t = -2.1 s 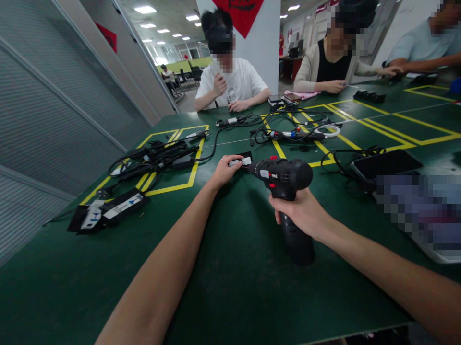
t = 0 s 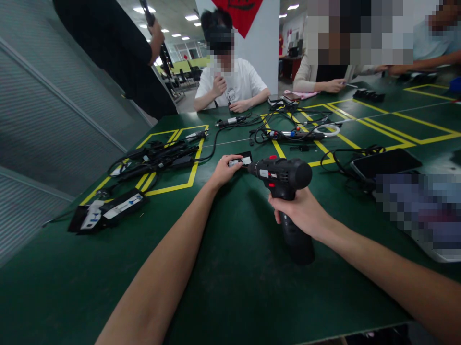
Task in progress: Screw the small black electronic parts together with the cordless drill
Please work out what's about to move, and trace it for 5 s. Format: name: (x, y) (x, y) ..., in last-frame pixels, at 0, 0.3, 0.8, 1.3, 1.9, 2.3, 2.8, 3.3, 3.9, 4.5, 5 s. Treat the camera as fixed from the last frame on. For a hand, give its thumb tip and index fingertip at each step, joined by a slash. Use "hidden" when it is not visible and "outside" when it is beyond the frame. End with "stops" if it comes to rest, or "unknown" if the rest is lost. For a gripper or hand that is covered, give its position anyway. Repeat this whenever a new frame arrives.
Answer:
black cordless drill: (286, 196) (285, 195) (286, 195) (286, 196) (272, 205) (262, 224) (264, 241) stops
small black part with white label: (241, 160) (241, 160) (241, 160) (241, 161) (241, 161) (243, 161) (245, 162) (245, 163) (241, 164) (246, 164) (249, 166)
left hand: (241, 164)/(243, 158) (241, 163)/(242, 158) (241, 163)/(243, 157) (241, 164)/(242, 157) (245, 170)/(244, 158) (245, 170)/(245, 158) (247, 170)/(247, 159) stops
right hand: (272, 205)/(268, 203) (272, 205)/(269, 203) (272, 205)/(270, 203) (270, 203)/(269, 203) (272, 218)/(267, 190) (268, 240)/(264, 200) (246, 261)/(222, 239) unknown

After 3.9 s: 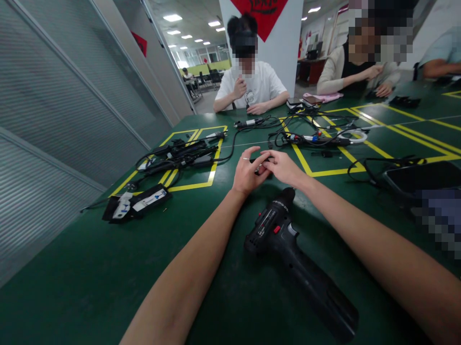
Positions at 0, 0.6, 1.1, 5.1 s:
right hand: (263, 164)/(258, 156) (283, 160)/(278, 159) (275, 171)/(271, 166) (250, 184)/(250, 186)

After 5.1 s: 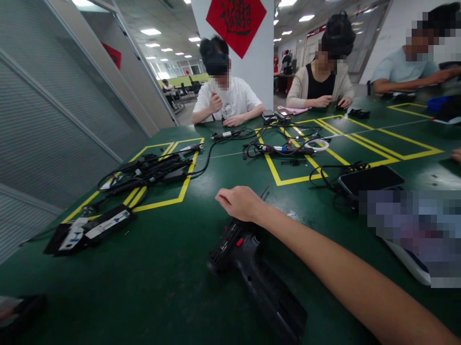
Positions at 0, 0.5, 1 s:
right hand: (218, 198)/(221, 200) (223, 197)/(219, 195) (209, 208)/(195, 207)

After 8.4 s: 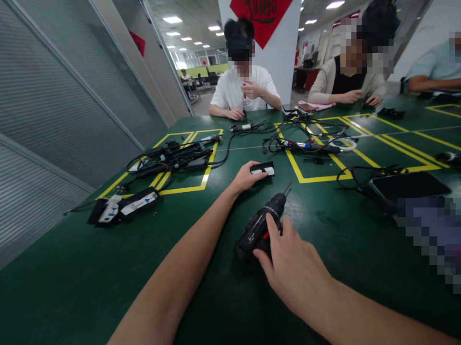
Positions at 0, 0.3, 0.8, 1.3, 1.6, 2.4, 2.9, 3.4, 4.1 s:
black cordless drill: (264, 241) (267, 248) (311, 220) (322, 207) (318, 213) (313, 212) stops
right hand: (263, 252)/(267, 217) (272, 276)/(267, 224) (296, 219)/(300, 180) (305, 206)/(297, 200) (301, 212)/(294, 210) (296, 212)/(294, 209) stops

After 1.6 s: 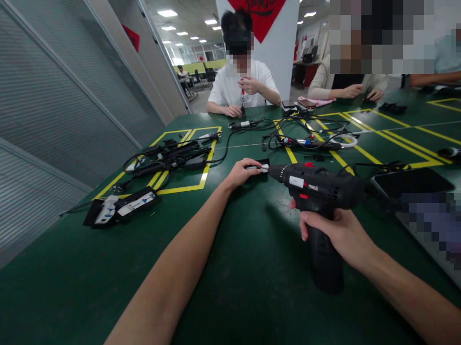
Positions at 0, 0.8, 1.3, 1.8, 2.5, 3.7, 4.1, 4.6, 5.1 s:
right hand: (302, 212)/(295, 208) (297, 211)/(294, 208) (295, 213)/(294, 213) (294, 212)/(295, 212) (294, 211)/(294, 210) (294, 216)/(292, 214) stops

